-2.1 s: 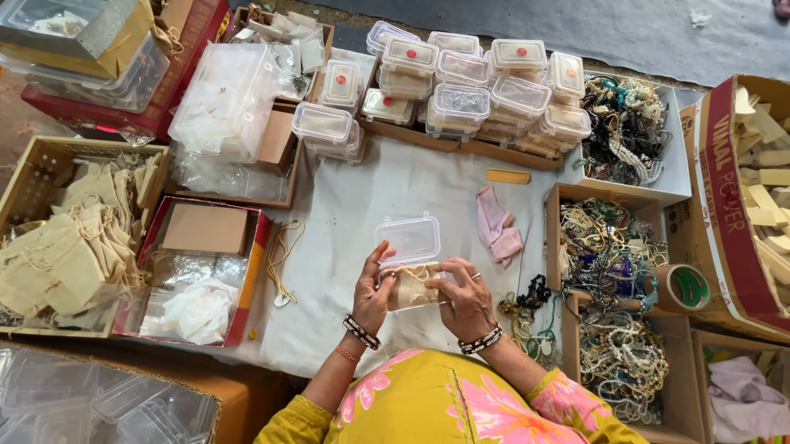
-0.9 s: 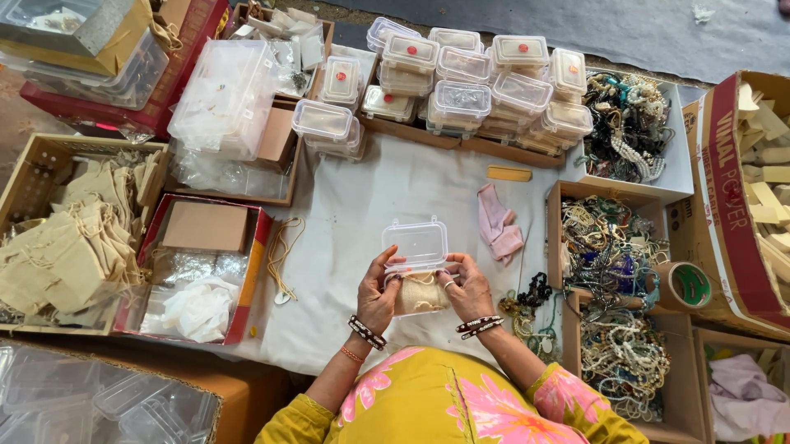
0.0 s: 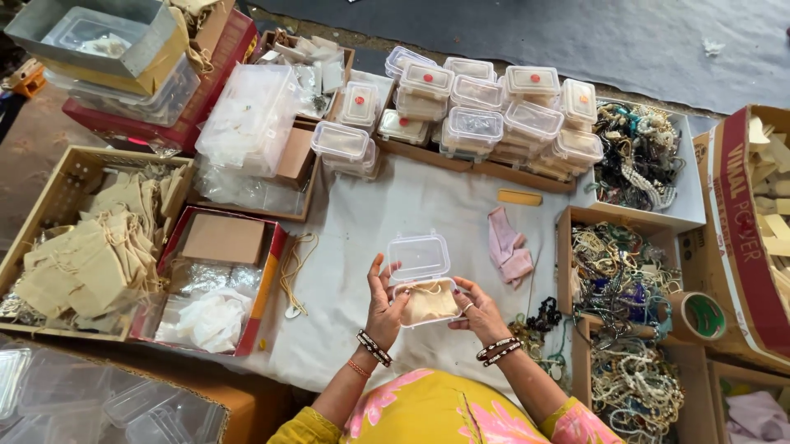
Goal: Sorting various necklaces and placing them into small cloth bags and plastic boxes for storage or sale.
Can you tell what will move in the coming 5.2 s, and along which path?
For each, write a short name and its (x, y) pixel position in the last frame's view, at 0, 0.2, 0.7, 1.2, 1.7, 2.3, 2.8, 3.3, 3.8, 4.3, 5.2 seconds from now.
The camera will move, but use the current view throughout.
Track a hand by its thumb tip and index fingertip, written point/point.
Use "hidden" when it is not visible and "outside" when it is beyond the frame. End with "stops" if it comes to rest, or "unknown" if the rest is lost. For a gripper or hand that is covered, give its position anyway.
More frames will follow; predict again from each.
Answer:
small clear plastic box with beige cloth pouch: (425, 287) (428, 291) (436, 307) (440, 309) (398, 301) (395, 302) (391, 299) (401, 311) (413, 296) (391, 287) (394, 280)
left hand: (405, 295)/(381, 256) (407, 293)/(395, 259) (404, 304)/(420, 291) (415, 313)/(417, 284) (382, 305)/(374, 281) (377, 306)/(368, 282) (374, 305)/(366, 280) (383, 312)/(380, 286) (398, 303)/(386, 277) (380, 279)/(385, 266) (366, 258)/(387, 258)
right hand: (455, 292)/(452, 280) (463, 287)/(452, 279) (487, 277)/(452, 286) (481, 289)/(459, 288) (479, 318)/(472, 315) (473, 328)/(465, 326) (468, 323)/(460, 321) (457, 305)/(448, 306) (433, 295)/(431, 292) (404, 314)/(416, 276) (415, 286)/(425, 260)

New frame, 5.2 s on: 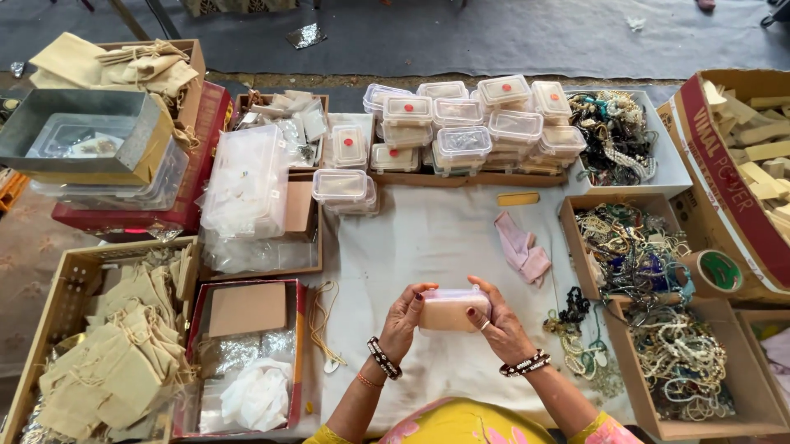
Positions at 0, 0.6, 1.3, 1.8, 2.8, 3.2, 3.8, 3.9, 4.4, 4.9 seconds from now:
small clear plastic box with beige cloth pouch: (453, 310) (437, 334) (386, 267) (350, 178) (354, 170) stops
pink cloth: (522, 250) (522, 250) (522, 250) (522, 250) (522, 250) (522, 250) (518, 240) (515, 238) (484, 320) (474, 319)
left hand: (419, 295)/(437, 289) (418, 322)/(425, 317) (383, 277)/(380, 264) (337, 196)/(348, 182) (375, 198)/(324, 190) (386, 242)/(351, 224) (397, 315)/(390, 288) stops
right hand: (471, 311)/(469, 282) (457, 327)/(450, 311) (460, 317)/(464, 287) (463, 316)/(466, 287) (462, 315)/(466, 285) (462, 315)/(466, 286) (498, 273)/(498, 253) (511, 267)/(510, 242) (481, 332)/(492, 329) (477, 337)/(470, 312)

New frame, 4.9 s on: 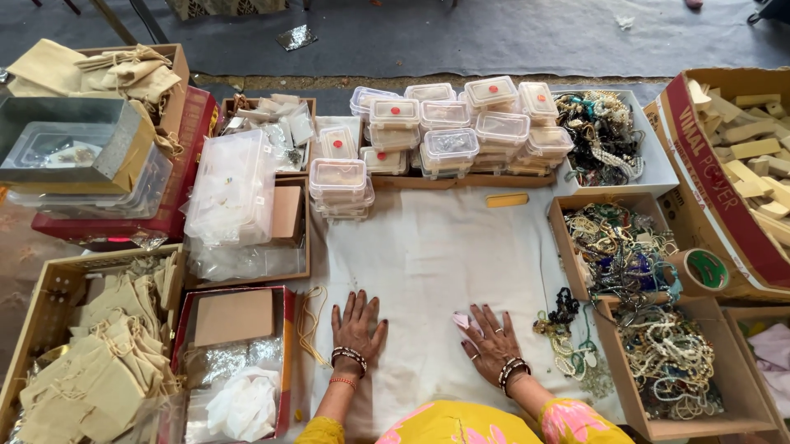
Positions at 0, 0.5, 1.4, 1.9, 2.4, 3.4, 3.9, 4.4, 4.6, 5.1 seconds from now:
pink cloth: (465, 323) (465, 323) (474, 318) (470, 314) (469, 302) (472, 291) (477, 298) (474, 295) stops
left hand: (383, 322)/(374, 298) (381, 325)/(372, 300) (413, 378)/(399, 347) (414, 373)/(398, 344) (271, 431)/(227, 432) outside outside outside outside outside
right hand: (467, 343)/(460, 318) (466, 345)/(459, 320) (479, 348)/(463, 321) (476, 337)/(459, 318) (477, 322)/(462, 305) (476, 299)/(466, 287) (484, 313)/(473, 295) (479, 305)/(469, 290) (479, 305)/(470, 292) (475, 312)/(468, 288)

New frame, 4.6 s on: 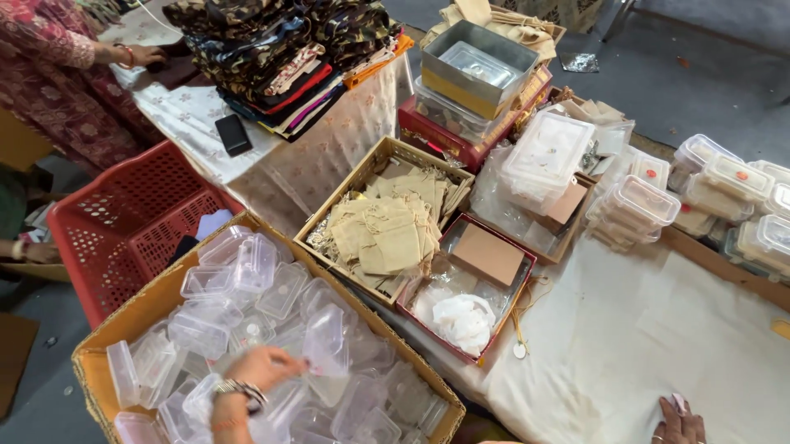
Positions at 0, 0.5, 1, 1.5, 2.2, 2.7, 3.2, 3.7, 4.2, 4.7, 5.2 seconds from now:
pink cloth: (676, 403) (677, 402) (674, 399) (677, 401) (735, 441) outside outside outside outside outside (709, 424)
black beaded necklace with pendant: hidden hidden hidden hidden hidden outside outside outside (754, 439) (726, 389) (655, 348)
left hand: (305, 361)/(292, 358) (266, 259)/(228, 235) (320, 333)/(298, 312) (416, 344)/(399, 310) (593, 415)/(598, 379) (562, 391)/(564, 362) (560, 387)/(562, 359) outside (683, 376)/(670, 403) (618, 366)/(610, 370) (591, 410)/(592, 399)
right hand: (664, 418)/(663, 397) (659, 420)/(666, 392) (661, 420)/(664, 393) (658, 423)/(662, 396) outside/(705, 431) outside outside outside outside outside outside/(670, 435)

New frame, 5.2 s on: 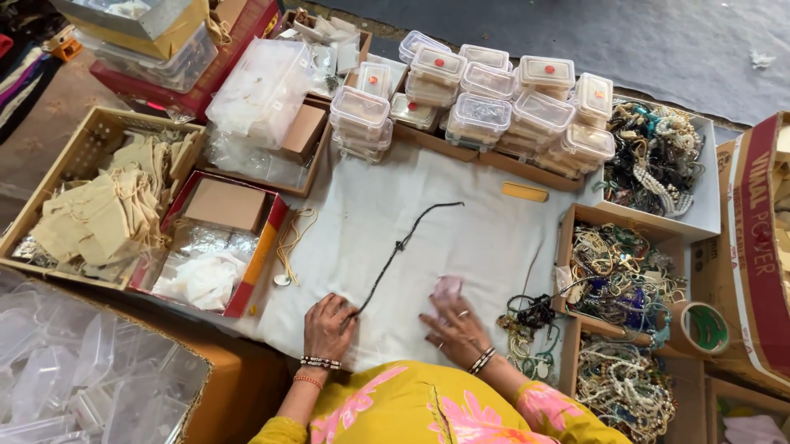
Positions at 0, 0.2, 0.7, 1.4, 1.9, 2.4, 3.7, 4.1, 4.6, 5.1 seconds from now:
pink cloth: (448, 294) (452, 277) (360, 288) (368, 273) (361, 291) (427, 231) (410, 277) (500, 230) (480, 269) (479, 269)
black beaded necklace with pendant: (400, 245) (399, 243) (401, 244) (405, 244) (409, 248) (407, 258) (427, 277) (409, 290) stops
left hand: (352, 319)/(352, 309) (354, 326)/(354, 303) (349, 320)/(343, 317) (348, 320)/(342, 318) (348, 320)/(342, 318) (348, 319)/(343, 319) (392, 317)/(394, 296) (392, 320)/(393, 298) (404, 301)/(411, 285) (406, 294)/(405, 290)
right hand: (427, 339)/(421, 314) (443, 310)/(439, 291) (373, 321)/(357, 301) (387, 298)/(366, 284) (378, 313)/(360, 298) (426, 259)/(415, 243) (423, 299)/(406, 282) (489, 255)/(484, 235) (467, 300)/(466, 278) (467, 302)/(466, 278)

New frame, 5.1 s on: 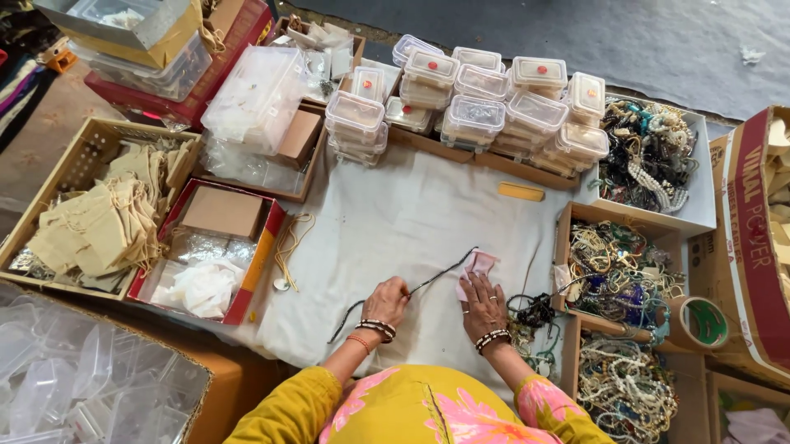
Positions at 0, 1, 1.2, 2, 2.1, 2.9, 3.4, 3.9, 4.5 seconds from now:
pink cloth: (476, 269) (479, 269) (478, 268) (408, 247) (436, 228) (436, 230) (379, 267) (394, 253) (418, 237)
black beaded necklace with pendant: (409, 292) (412, 237) (393, 277) (378, 302) (384, 292) (386, 288) (378, 297) (383, 294) (383, 290)
left hand: (404, 296)/(403, 292) (403, 246)/(416, 238) (388, 304)/(392, 301) (367, 326)/(366, 319) (366, 324)/(364, 318) (363, 317)/(355, 315) (361, 319)/(353, 317) (364, 316)/(360, 306) (361, 316)/(356, 312)
right hand: (465, 302)/(463, 278) (465, 303)/(463, 279) (466, 301)/(463, 278) (430, 272)/(410, 254) (445, 255)/(432, 236) (448, 265)/(428, 247) (409, 296)/(382, 280) (408, 288)/(390, 272) (429, 267)/(413, 250)

